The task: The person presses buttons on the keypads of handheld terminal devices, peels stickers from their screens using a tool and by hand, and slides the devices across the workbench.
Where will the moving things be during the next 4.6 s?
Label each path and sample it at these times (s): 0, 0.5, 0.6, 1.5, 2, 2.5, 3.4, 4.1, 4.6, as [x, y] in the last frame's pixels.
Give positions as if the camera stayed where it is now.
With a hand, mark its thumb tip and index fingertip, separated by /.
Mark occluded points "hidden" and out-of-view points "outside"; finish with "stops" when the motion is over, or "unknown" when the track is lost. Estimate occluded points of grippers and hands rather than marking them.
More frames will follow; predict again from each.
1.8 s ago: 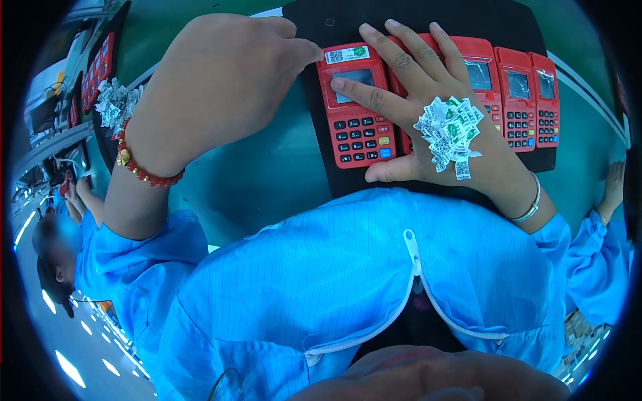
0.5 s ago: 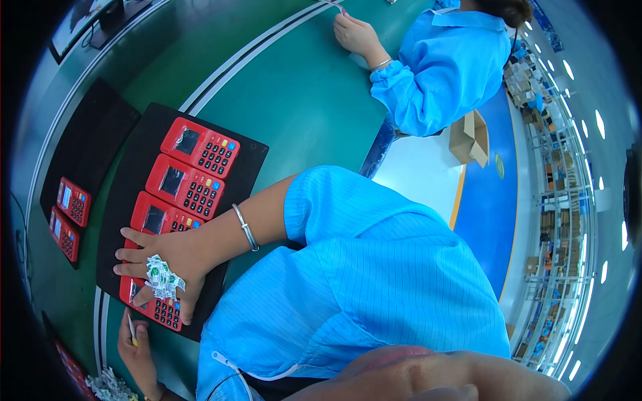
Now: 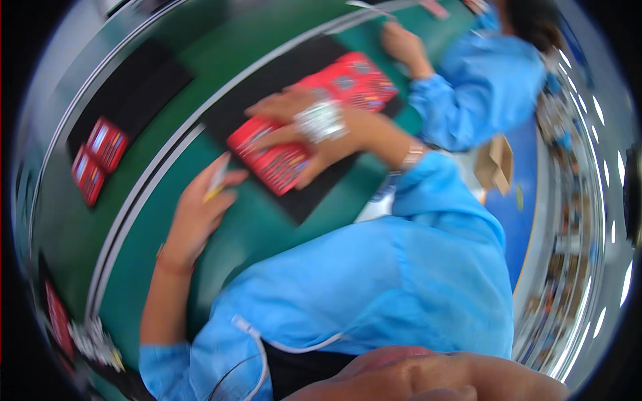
white-tipped tweezers with yellow grip: [217, 180] [103, 209] [85, 213] [150, 289] [90, 230] [101, 225] [184, 267] [186, 264] [179, 268]
black foam mat: [301, 125] [315, 102] stops
black foam mat: [125, 110] [125, 110] [124, 111] [171, 198] [173, 206] [186, 213] [194, 242] stops
red handheld terminal: [269, 155] [293, 123] [293, 123] [293, 123] [293, 123] hidden hidden hidden hidden
red handheld terminal: [296, 130] [305, 119] [307, 117] [322, 100] [322, 100] [322, 100] hidden hidden hidden
red handheld terminal: [321, 102] [345, 87] [345, 87] [345, 87] [345, 87] [345, 87] hidden hidden hidden
red handheld terminal: [346, 92] [366, 76] [366, 76] [366, 76] [366, 76] [366, 76] hidden hidden hidden
red handheld terminal: [367, 80] [383, 67] [383, 67] [383, 67] [383, 67] [383, 67] hidden hidden hidden
red handheld terminal: [87, 175] [87, 175] [87, 175] [140, 271] [144, 240] [157, 255] [177, 249] [181, 248] [177, 256]
red handheld terminal: [106, 144] [106, 144] [106, 144] [164, 250] [173, 234] [188, 217] [184, 217] [191, 213] [189, 213]
clump of peeled QR stickers: [321, 120] [220, 41] [205, 47] [267, 154] [201, 225] [182, 261] [222, 217] [247, 218] [253, 225]
left hand: [231, 196]/[225, 156] [111, 208]/[100, 192] [93, 207]/[79, 199] [165, 290]/[127, 259] [96, 226]/[88, 214] [101, 224]/[96, 217] [198, 279]/[177, 266] [199, 277]/[180, 260] [191, 277]/[172, 259]
right hand: [300, 185]/[256, 145] [175, 82]/[190, 51] [163, 81]/[183, 47] [228, 202]/[225, 144] [192, 277]/[150, 237] [189, 302]/[163, 281] [220, 267]/[160, 209] [221, 253]/[182, 204] [222, 266]/[197, 233]

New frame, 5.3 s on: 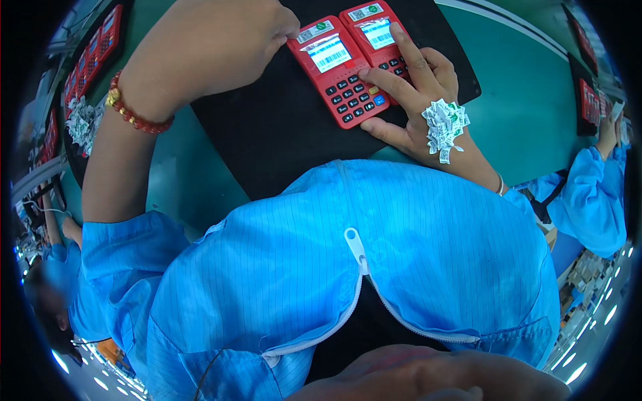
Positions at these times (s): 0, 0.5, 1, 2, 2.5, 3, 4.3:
white-tipped tweezers with yellow grip: [298, 53] [291, 26] outside hidden hidden hidden outside
red handheld terminal: [381, 48] [381, 48] [381, 48] [369, 47] [360, 43] [353, 52] [353, 52]
clump of peeled QR stickers: [445, 127] [441, 124] [438, 126] [447, 51] [410, 48] [393, 45] [400, 45]
left hand: [280, 38]/[283, 26] [300, 30]/[307, 10] outside [304, 19]/[306, 12] [318, 10]/[326, 8] [338, 6]/outside outside
right hand: [360, 124]/[365, 72] [368, 114]/[365, 71] [365, 116]/[363, 70] [357, 60]/[381, 3] [353, 64]/outside [342, 67]/outside [336, 67]/outside

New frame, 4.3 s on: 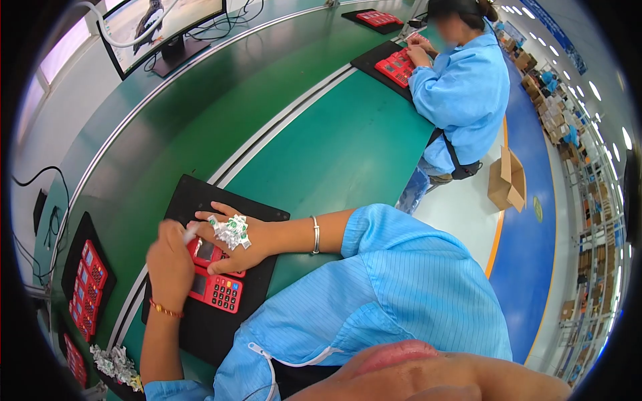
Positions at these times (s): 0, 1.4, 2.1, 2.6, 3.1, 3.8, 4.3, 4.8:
white-tipped tweezers with yellow grip: [189, 235] [98, 290] [137, 298] [179, 303] [198, 312] [202, 314] [217, 299] [220, 296]
black foam mat: [213, 266] [205, 179] [158, 193] [223, 242] [224, 250] stops
red handheld terminal: [211, 289] [222, 154] [146, 175] [209, 203] stops
red handheld terminal: [216, 256] [252, 137] [168, 154] [250, 165] [233, 179] stops
red handheld terminal: hidden [85, 301] [97, 242] [184, 277] stops
red handheld terminal: hidden [87, 283] [110, 231] [199, 251] [194, 255] stops
red handheld terminal: hidden [93, 265] [125, 215] [208, 223] [205, 227] stops
clump of peeled QR stickers: [232, 232] [296, 126] [197, 128] [273, 134] [234, 226] [250, 229] [257, 228] [256, 228]
left hand: [176, 235]/[171, 228] [105, 288]/[94, 287] [101, 234]/[97, 250] [200, 309]/[161, 267] [217, 316]/[200, 287] [213, 314]/[199, 293] [216, 307]/[201, 302] [219, 305]/[204, 296]
right hand: [213, 273]/[194, 226] [244, 139]/[251, 126] [160, 153]/[170, 138] [253, 172]/[242, 141] [215, 257]/[192, 215] [237, 267]/[211, 243] [241, 262]/[212, 242] [238, 267]/[212, 242]

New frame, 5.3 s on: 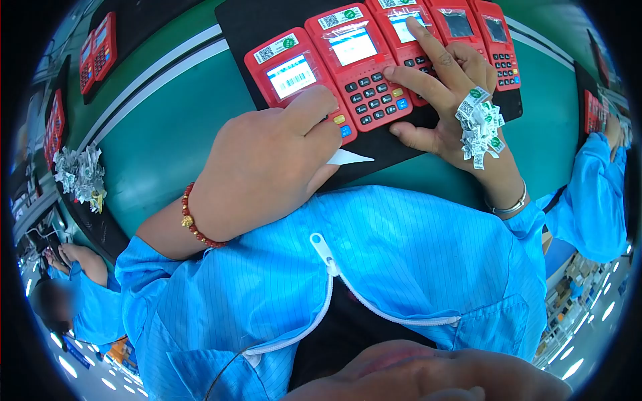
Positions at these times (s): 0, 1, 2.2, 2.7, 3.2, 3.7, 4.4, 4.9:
white-tipped tweezers with yellow grip: [346, 157] [347, 182] hidden outside hidden hidden outside [168, 41]
clump of peeled QR stickers: [480, 126] [477, 172] [482, 37] [419, 17] [387, 61] [409, 67] [363, 60] [371, 65]
left hand: [320, 167]/[311, 148] [342, 181]/[324, 165] [369, 5]/outside outside [197, 55]/[222, 34] [235, 43]/[259, 26] outside [185, 39]/[189, 19]
right hand: [391, 130]/[391, 70] [390, 157]/[400, 100] [393, 54]/outside [346, 54]/outside [290, 124]/[266, 43] [314, 136]/[288, 47] [305, 141]/[276, 56] [303, 141]/[285, 24]

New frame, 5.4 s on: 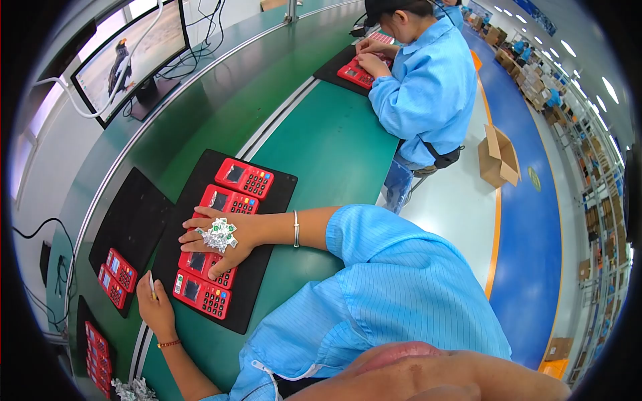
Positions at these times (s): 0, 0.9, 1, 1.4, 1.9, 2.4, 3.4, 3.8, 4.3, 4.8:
white-tipped tweezers with yellow grip: [152, 285] [177, 319] [179, 315] [175, 305] [171, 292] [180, 331] [104, 303] [115, 311] [130, 321] [148, 332]
black foam mat: [223, 239] [223, 239] [223, 239] [223, 239] [223, 239] [224, 263] [262, 195] stops
black foam mat: [128, 231] [128, 231] [128, 231] [128, 231] [128, 231] [128, 231] [128, 231] [139, 220] [127, 259] [180, 276]
red handheld terminal: [229, 204] [229, 204] [229, 204] [229, 204] [229, 204] [228, 213] [287, 162] [311, 143] stops
red handheld terminal: [244, 178] [244, 178] [244, 178] [244, 178] [244, 178] [235, 184] [297, 145] [322, 131] stops
red handheld terminal: [201, 295] [201, 295] [201, 295] [201, 295] [201, 295] [218, 307] [249, 242] [266, 211] stops
red handheld terminal: [207, 267] [207, 267] [207, 267] [207, 267] [207, 267] [224, 271] [259, 215] [278, 188] stops
red handheld terminal: [216, 235] [216, 235] [216, 235] [216, 235] [216, 235] [224, 240] [276, 184] [300, 161] stops
red handheld terminal: [111, 287] [111, 287] [111, 287] [111, 287] [111, 287] [111, 287] [111, 287] [121, 265] [118, 288] [175, 285]
red handheld terminal: [121, 270] [121, 270] [121, 270] [121, 270] [121, 270] [121, 270] [121, 270] [132, 246] [127, 271] [191, 265]
red handheld terminal: hidden hidden hidden hidden hidden hidden [102, 363] [97, 351] [98, 323] [143, 325]
red handheld terminal: hidden hidden hidden hidden hidden hidden [102, 350] [101, 337] [107, 313] [163, 315]
red handheld terminal: hidden hidden hidden hidden hidden hidden [100, 334] [102, 318] [109, 290] [170, 285]
clump of peeled QR stickers: [219, 235] [221, 276] [218, 281] [216, 280] [221, 280] [258, 179] [200, 177] [190, 161] [165, 192] [248, 207]
left hand: [154, 283]/[146, 274] [181, 323]/[171, 307] [181, 323]/[176, 308] [178, 314]/[178, 303] [174, 291]/[168, 283] [194, 340]/[180, 317] [115, 308]/[104, 304] [100, 335]/[102, 351] [106, 310]/[99, 322] [168, 338]/[143, 327]
right hand: [213, 279]/[184, 247] [226, 322]/[190, 302] [228, 327]/[191, 307] [228, 329]/[192, 309] [230, 328]/[194, 309] [227, 211]/[219, 179] [182, 209]/[173, 180] [164, 190]/[169, 167] [138, 220]/[148, 195] [218, 225]/[213, 202]

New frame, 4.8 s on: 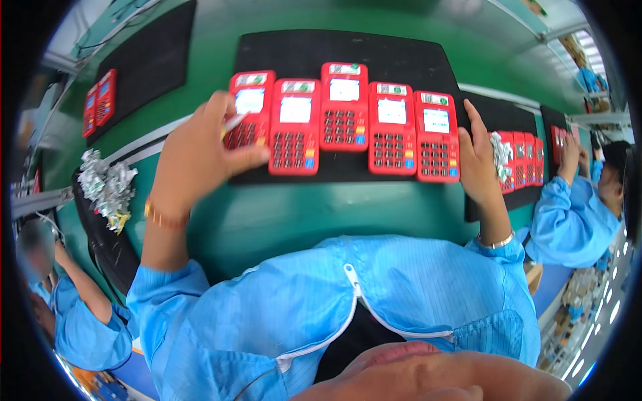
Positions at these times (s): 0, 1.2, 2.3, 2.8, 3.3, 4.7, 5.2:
white-tipped tweezers with yellow grip: [234, 123] [261, 174] [282, 199] [324, 180] [321, 179] [287, 198] [299, 227]
black foam mat: [346, 105] [336, 168] stops
red handheld terminal: [391, 128] [397, 145] stops
red handheld terminal: [436, 136] [438, 150] [432, 141] stops
red handheld terminal: [249, 112] [271, 165] [261, 157] stops
red handheld terminal: [295, 126] [309, 153] stops
red handheld terminal: [344, 106] [355, 147] stops
clump of peeled QR stickers: [500, 155] [476, 199] [463, 198] [461, 200] [459, 201] [423, 211] [432, 203]
left hand: [261, 157]/[232, 111] [301, 210]/[259, 149] [274, 210]/[273, 198] [281, 195]/[322, 163] [283, 192]/[320, 161] [268, 208]/[292, 187] [279, 223]/[284, 224]
right hand: [458, 127]/[463, 103] [418, 185]/[454, 128] [404, 203]/[415, 150] [403, 206]/[413, 153] [399, 210]/[414, 154] [365, 193]/[379, 180] [368, 192]/[383, 181]

